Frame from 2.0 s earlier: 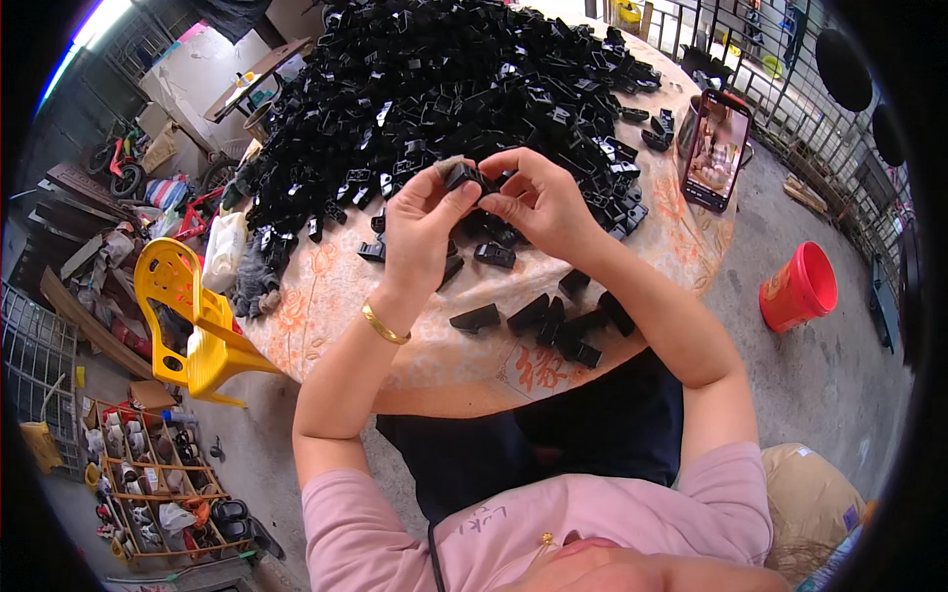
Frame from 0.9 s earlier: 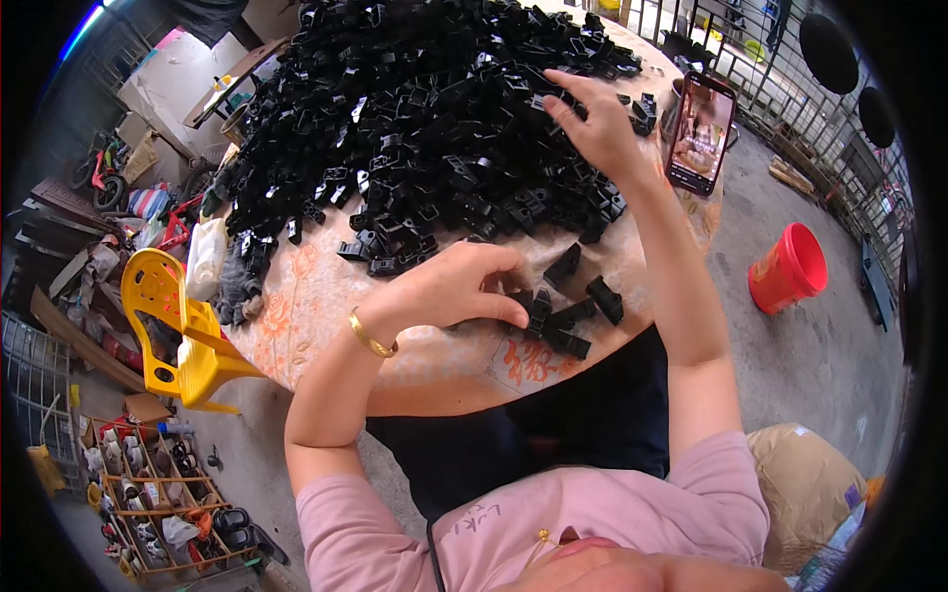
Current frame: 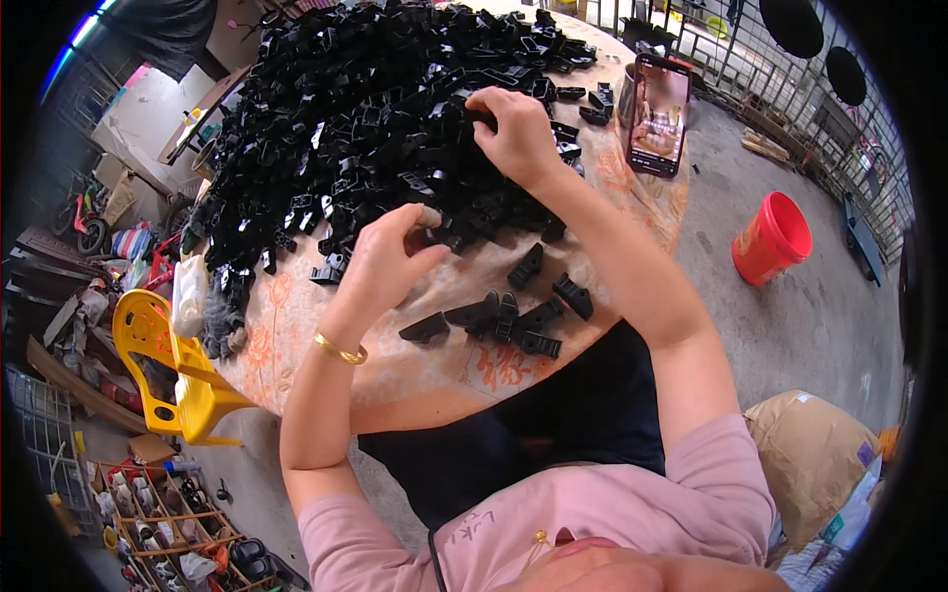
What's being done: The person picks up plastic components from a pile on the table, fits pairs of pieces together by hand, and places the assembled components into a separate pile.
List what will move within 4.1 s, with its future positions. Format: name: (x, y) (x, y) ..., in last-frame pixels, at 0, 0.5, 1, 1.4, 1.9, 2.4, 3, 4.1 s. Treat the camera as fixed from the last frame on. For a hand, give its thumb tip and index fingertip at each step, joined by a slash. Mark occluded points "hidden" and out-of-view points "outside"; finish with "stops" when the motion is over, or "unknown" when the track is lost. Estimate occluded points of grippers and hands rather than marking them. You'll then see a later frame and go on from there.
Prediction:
black plastic clip housing: (447, 237) (398, 189) (395, 196) (431, 238) (471, 287) stops
black plastic clip insert: (483, 118) (418, 184) (419, 196) (449, 237) (481, 282) stops
black plastic clip housing: hidden hidden hidden hidden (450, 246) (413, 197) (411, 186) hidden
black plastic clip insert: hidden hidden hidden (512, 127) (436, 182) (427, 195) (426, 189) hidden
left hand: (442, 248)/(433, 224) (400, 192)/(394, 168) (410, 199)/(391, 163) (474, 301)/(486, 266) (441, 257)/(447, 231) (428, 214)/(418, 183) (425, 210)/(416, 173) (455, 269)/(461, 229)
right hand: (472, 120)/(470, 106) (436, 204)/(416, 163) (424, 216)/(407, 172) (510, 128)/(499, 103) (460, 169)/(444, 158) (434, 183)/(435, 185) (436, 180)/(437, 180) (470, 142)/(478, 122)

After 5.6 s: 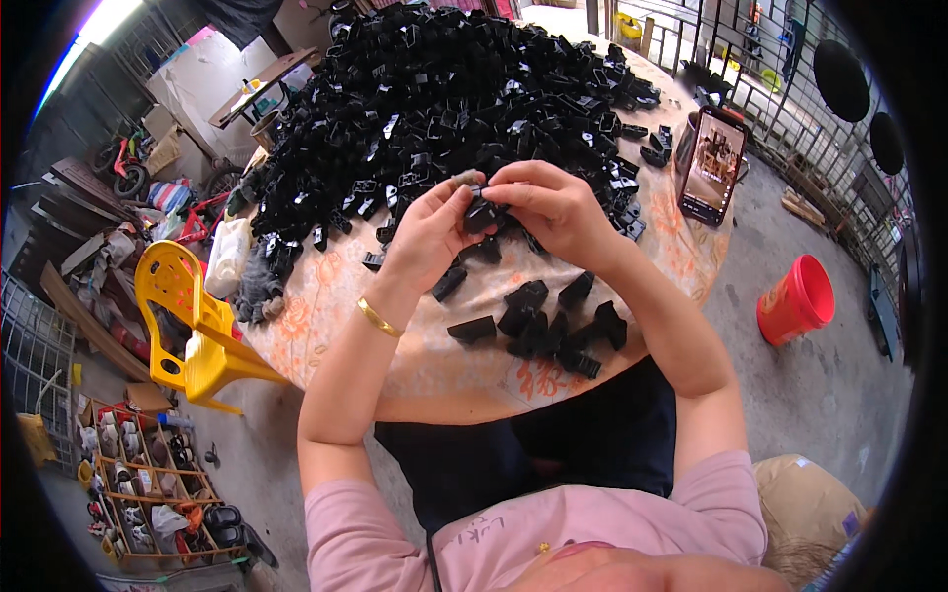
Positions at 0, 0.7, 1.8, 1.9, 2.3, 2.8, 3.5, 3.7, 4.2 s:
black plastic clip housing: (477, 215) (487, 209) (526, 290) (529, 297) (529, 297) (529, 297) hidden hidden hidden
black plastic clip housing: hidden hidden (518, 223) (493, 188) (486, 183) (491, 194) (523, 276) (531, 298) (531, 298)
black plastic clip insert: hidden hidden (524, 167) (524, 161) (503, 180) (518, 204) (537, 277) (541, 298) (541, 298)
black plastic clip housing: hidden hidden hidden hidden hidden hidden hidden (491, 224) (486, 197)
black plastic clip insert: hidden hidden hidden hidden hidden hidden hidden (603, 183) (514, 179)
left hand: (461, 186)/(478, 176) (500, 220)/(484, 174) (525, 243)/(531, 211) (501, 204)/(502, 177) (493, 201)/(489, 182) (499, 203)/(492, 175) (533, 317)/(534, 285) (483, 252)/(501, 235) (493, 213)/(483, 190)
right hand: (515, 205)/(493, 189) (512, 216)/(496, 190) (521, 167)/(523, 156) (530, 161)/(525, 148) (511, 197)/(503, 164) (502, 212)/(496, 164) (616, 177)/(600, 167) (606, 192)/(598, 181) (530, 193)/(512, 163)

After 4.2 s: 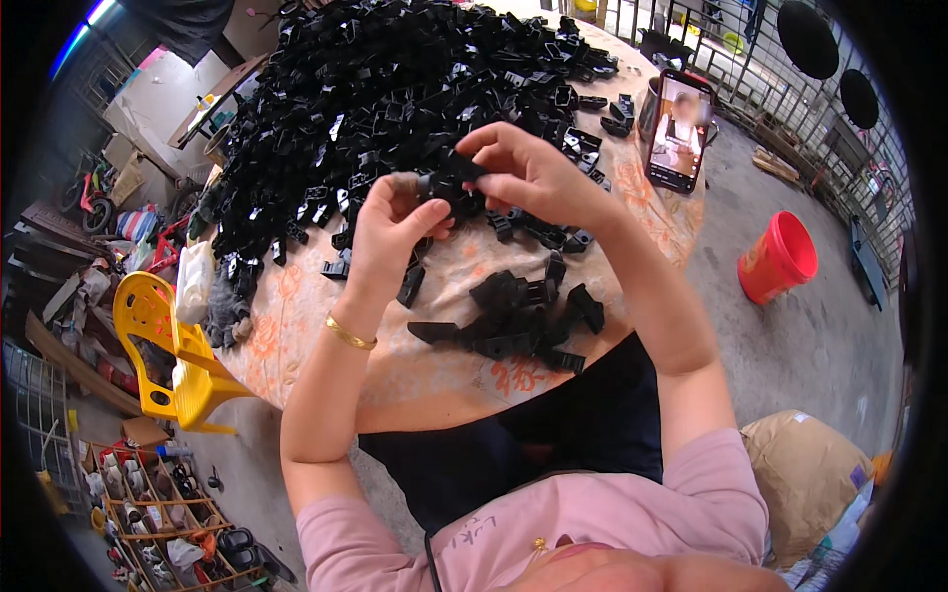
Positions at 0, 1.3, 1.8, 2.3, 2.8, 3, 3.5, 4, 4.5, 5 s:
black plastic clip insert: (465, 167) (454, 193) (446, 191) hidden hidden hidden hidden hidden hidden hidden
black plastic clip housing: hidden hidden hidden hidden (546, 196) (541, 197) (455, 187) (463, 193) (504, 274) hidden
black plastic clip insert: hidden hidden hidden (577, 124) (575, 100) (536, 98) (471, 177) (475, 178) (522, 275) hidden
black plastic clip insert: hidden hidden hidden hidden hidden hidden hidden hidden (509, 211) (490, 217)
left hand: (447, 205)/(435, 183) (455, 213)/(432, 195) (451, 203)/(435, 167) (514, 304)/(533, 252) (539, 215)/(542, 177) (533, 211)/(543, 188) (450, 178)/(463, 173) (479, 207)/(476, 189) (495, 294)/(512, 258) (495, 234)/(487, 208)
right hand: (483, 181)/(462, 151) (463, 191)/(450, 187) (455, 194)/(444, 165) (580, 131)/(572, 113) (580, 118)/(577, 109) (548, 94)/(538, 91) (482, 189)/(470, 180) (475, 194)/(461, 161) (506, 198)/(513, 191) (503, 229)/(501, 215)

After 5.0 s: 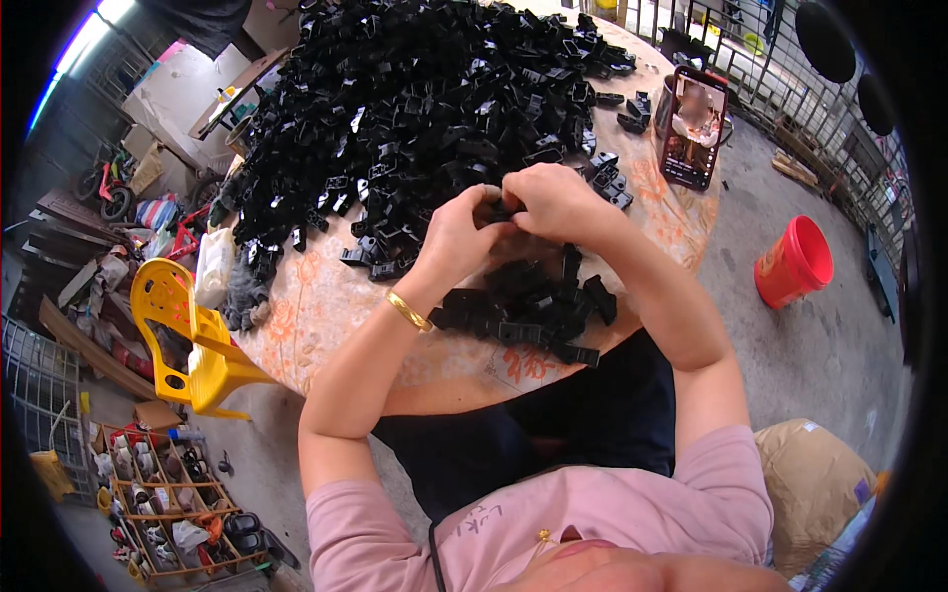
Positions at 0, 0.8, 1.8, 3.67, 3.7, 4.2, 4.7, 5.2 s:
black plastic clip housing: (489, 215) (465, 194) (467, 196) hidden hidden hidden hidden hidden
black plastic clip insert: (507, 209) (505, 175) (488, 193) hidden hidden hidden hidden hidden
left hand: (511, 226)/(504, 200) (451, 175)/(467, 169) (487, 209)/(488, 170) (467, 197)/(465, 166) (466, 198)/(465, 166) (485, 204)/(441, 137) (519, 255)/(525, 241) (518, 226)/(521, 199)
right hand: (519, 221)/(517, 208) (501, 193)/(474, 157) (522, 124)/(513, 109) (480, 191)/(466, 161) (480, 192)/(465, 161) (482, 191)/(478, 163) (594, 239)/(574, 184) (554, 212)/(534, 187)

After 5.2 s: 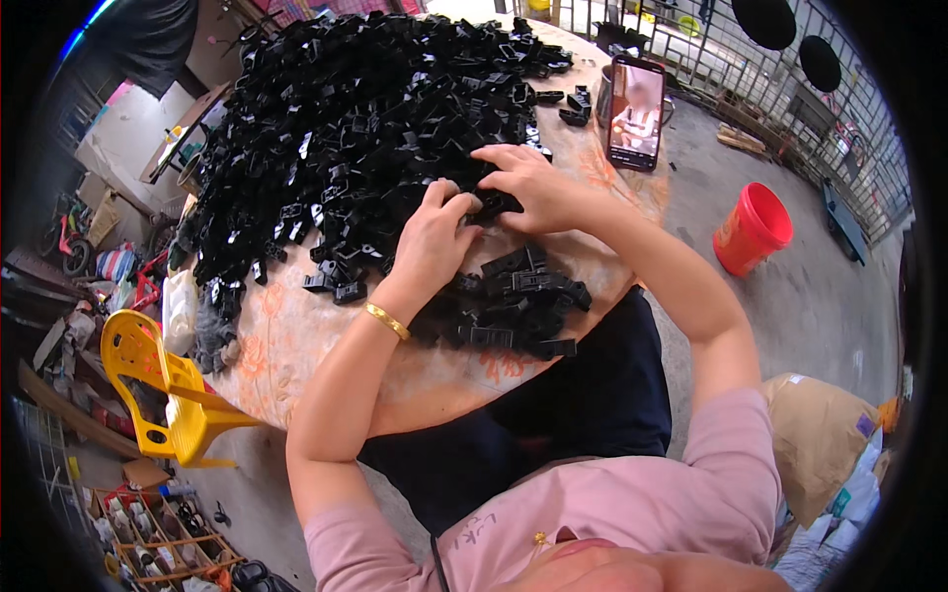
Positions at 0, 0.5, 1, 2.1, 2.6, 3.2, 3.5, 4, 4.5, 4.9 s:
black plastic clip housing: (471, 212) (431, 187) (413, 185) (419, 189) (439, 209) hidden hidden hidden hidden hidden
black plastic clip insert: (496, 200) (453, 158) (433, 172) (441, 194) (459, 203) hidden hidden hidden hidden hidden
black plastic clip insert: hidden hidden hidden hidden (530, 208) (473, 150) (458, 149) (442, 153) (446, 170) (447, 162)
left hand: (474, 231)/(474, 205) (438, 201)/(430, 167) (426, 199)/(416, 176) (429, 197)/(405, 160) (454, 214)/(444, 192) (437, 177)/(423, 149) (426, 170)/(417, 152) (436, 173)/(435, 156) stops
right hand: (507, 214)/(485, 191) (464, 164)/(459, 147) (437, 181)/(428, 137) (446, 212)/(426, 189) (542, 221)/(529, 199) (473, 158)/(460, 131) (464, 165)/(452, 133) (451, 170)/(446, 142) (455, 184)/(445, 154) (454, 185)/(448, 148)

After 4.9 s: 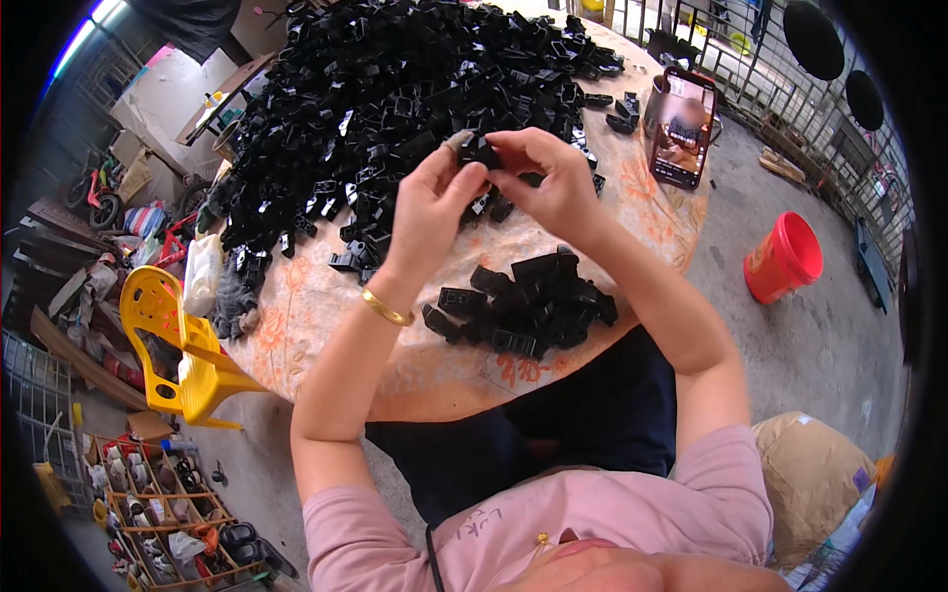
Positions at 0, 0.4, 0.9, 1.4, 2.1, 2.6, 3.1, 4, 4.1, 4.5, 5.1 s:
black plastic clip housing: (471, 154) (471, 158) (505, 233) hidden hidden hidden hidden hidden hidden hidden hidden
black plastic clip insert: (487, 155) (486, 162) (514, 232) hidden hidden hidden hidden hidden hidden hidden hidden
black plastic clip housing: hidden hidden hidden (508, 198) (475, 166) (458, 172) (542, 268) hidden hidden hidden hidden
black plastic clip insert: hidden hidden hidden (513, 132) (493, 169) (477, 172) (554, 268) hidden hidden hidden hidden
black plastic clip housing: hidden hidden hidden hidden hidden hidden hidden (578, 167) (541, 154) (478, 170) (461, 172)
black plastic clip insert: hidden hidden hidden hidden hidden hidden (564, 128) (557, 89) (538, 92) (486, 148) (492, 177)
left hand: (479, 168)/(475, 145) (476, 169)/(473, 145) (527, 248)/(528, 212) (505, 210)/(497, 186) (488, 178)/(478, 152) (471, 177)/(462, 142) (550, 232)/(546, 190) (578, 179)/(580, 161) (526, 154)/(536, 142) (463, 149)/(478, 155) (477, 166)/(463, 140)
right hand: (493, 180)/(490, 142) (490, 183)/(486, 147) (521, 160)/(515, 135) (516, 140)/(506, 118) (497, 156)/(489, 162) (492, 159)/(481, 163) (562, 132)/(554, 107) (568, 99)/(570, 88) (553, 106)/(551, 85) (496, 168)/(493, 143) (480, 198)/(486, 167)

